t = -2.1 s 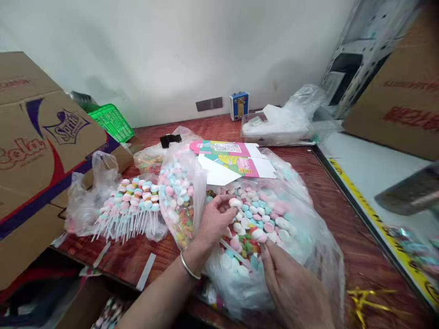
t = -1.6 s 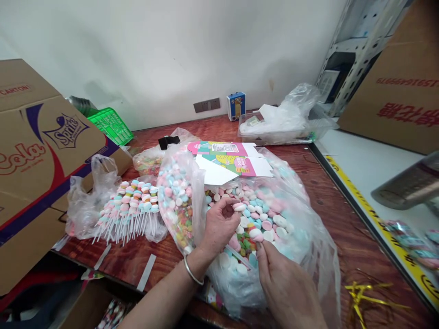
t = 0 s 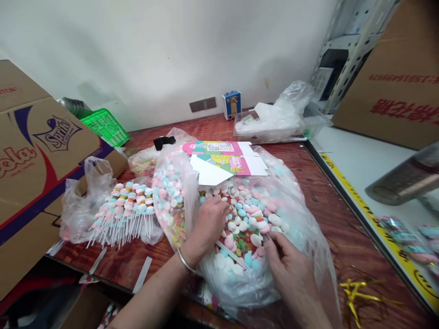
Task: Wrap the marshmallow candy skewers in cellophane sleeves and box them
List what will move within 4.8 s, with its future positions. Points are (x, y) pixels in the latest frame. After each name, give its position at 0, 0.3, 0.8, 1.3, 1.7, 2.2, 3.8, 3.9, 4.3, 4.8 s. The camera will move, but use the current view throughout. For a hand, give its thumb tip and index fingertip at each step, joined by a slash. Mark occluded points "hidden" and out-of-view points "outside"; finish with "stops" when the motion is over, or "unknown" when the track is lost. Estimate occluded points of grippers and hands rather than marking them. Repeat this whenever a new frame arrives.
marshmallow candy skewer: (261, 225) (259, 226) (259, 225) (258, 225) (256, 229) (251, 233) (241, 229) (248, 211) (246, 198) (258, 209)
left hand: (228, 210)/(232, 212) (225, 207)/(228, 206) (226, 201)/(227, 204) (226, 202)/(227, 203) (232, 205)/(232, 204) (237, 210)/(232, 206) unknown
right hand: (264, 237)/(261, 240) (262, 237)/(259, 243) (264, 238)/(259, 241) (262, 237)/(258, 244) (262, 241)/(257, 248) (259, 245)/(253, 246) (245, 235)/(240, 243) (249, 222)/(247, 231) (249, 211)/(248, 214) (249, 221)/(247, 215)

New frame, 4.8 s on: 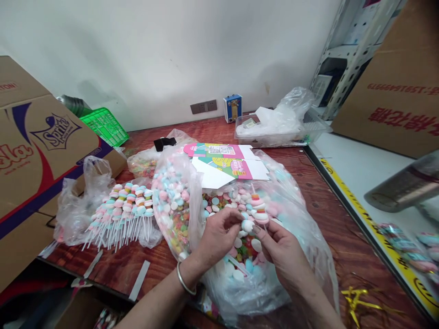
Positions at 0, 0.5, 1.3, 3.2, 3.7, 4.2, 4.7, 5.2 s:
marshmallow candy skewer: (260, 213) (258, 215) (258, 247) (130, 197) hidden hidden hidden hidden
blue and white marshmallow: (247, 225) (241, 219) (240, 213) hidden hidden hidden hidden hidden
left hand: (242, 225)/(245, 221) (245, 223)/(236, 207) (241, 218)/(238, 205) (149, 186)/(148, 182) (148, 206)/(149, 196) (222, 247)/(222, 230) (198, 258)/(198, 242) (212, 235)/(218, 228)
right hand: (251, 225)/(248, 219) (256, 231)/(250, 226) (263, 267)/(260, 279) (275, 272)/(273, 264) (239, 263)/(237, 269) (252, 270)/(253, 274) (239, 271)/(239, 270) (235, 272)/(230, 255)

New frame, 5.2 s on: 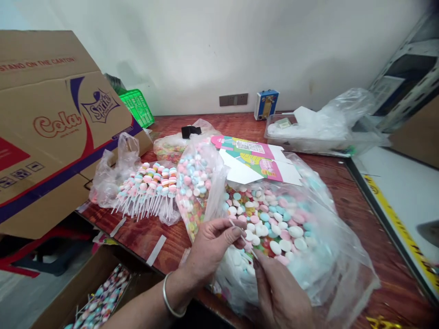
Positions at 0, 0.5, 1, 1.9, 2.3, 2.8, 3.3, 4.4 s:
marshmallow candy skewer: (242, 237) (283, 242) (265, 213) (271, 230) (270, 228) (262, 240) (260, 235) (268, 225)
pink and white marshmallow: hidden hidden hidden (254, 229) (249, 223) (245, 215) (250, 222) hidden
left hand: (240, 226)/(245, 221) (239, 218)/(242, 216) (239, 216)/(240, 216) (257, 229)/(254, 219) (255, 226)/(253, 221) (251, 219)/(247, 209) (256, 226)/(255, 216) (250, 212)/(248, 214)
right hand: (257, 266)/(253, 249) (277, 238)/(272, 240) (264, 223)/(263, 227) (260, 229)/(256, 231) (267, 236)/(261, 225) (280, 275)/(268, 245) (275, 273)/(265, 245) (282, 243)/(276, 244)

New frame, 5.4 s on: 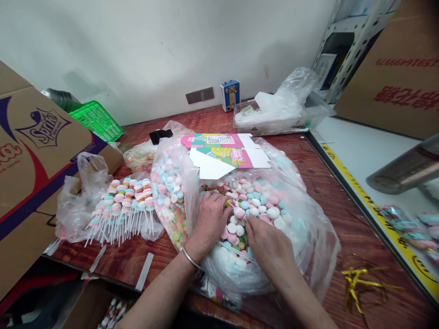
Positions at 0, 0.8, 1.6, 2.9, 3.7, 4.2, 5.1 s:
marshmallow candy skewer: (240, 213) (252, 229) (241, 218) (242, 215) (245, 240) (241, 238) (252, 225)
pink and white marshmallow: hidden hidden hidden (233, 230) (221, 212) (225, 217) hidden
left hand: (230, 208)/(229, 203) (231, 203)/(232, 205) (236, 202)/(241, 209) (232, 225)/(236, 221) (225, 218)/(222, 209) (229, 222)/(230, 213) (230, 214)/(231, 215)
right hand: (250, 223)/(249, 231) (260, 233)/(256, 239) (251, 232)/(241, 227) (234, 230)/(231, 224) (255, 257)/(250, 245) (249, 254)/(248, 256) (262, 237)/(262, 243)

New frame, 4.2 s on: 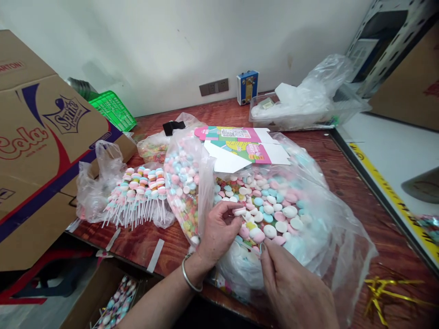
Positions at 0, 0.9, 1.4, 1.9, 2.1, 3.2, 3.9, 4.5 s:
marshmallow candy skewer: (255, 233) (266, 222) (262, 226) (261, 223) (264, 222) (251, 224) (246, 213) (261, 189)
left hand: (243, 217)/(244, 207) (243, 209)/(243, 210) (243, 206)/(243, 207) (244, 202)/(249, 198) (238, 191)/(240, 191) (241, 201)/(244, 201) (239, 197)/(247, 197) (244, 193)/(247, 190)
right hand: (264, 250)/(261, 251) (277, 235)/(277, 241) (273, 242)/(273, 247) (273, 238)/(271, 245) (276, 237)/(272, 243) (265, 249)/(257, 235) (254, 219)/(250, 229) (261, 202)/(260, 205)

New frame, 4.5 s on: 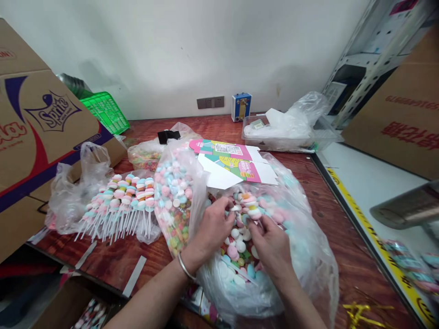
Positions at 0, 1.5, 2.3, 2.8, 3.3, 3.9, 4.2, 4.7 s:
marshmallow candy skewer: (251, 207) (252, 241) (236, 235) (230, 234) (177, 228) (134, 187) stops
white skewer stick: hidden hidden hidden hidden hidden hidden (232, 269) (235, 254)
left hand: (235, 210)/(238, 207) (239, 215)/(240, 205) (230, 202)/(233, 204) (215, 210)/(228, 220) (154, 204)/(170, 207) (141, 175)/(139, 172) (213, 255)/(216, 268) (242, 252)/(241, 237)
right hand: (250, 219)/(249, 222) (258, 259)/(249, 260) (240, 256)/(231, 252) (227, 253)/(223, 242) (183, 254)/(179, 240) (243, 272)/(242, 272) (265, 279)/(260, 270) (263, 305)/(259, 277)

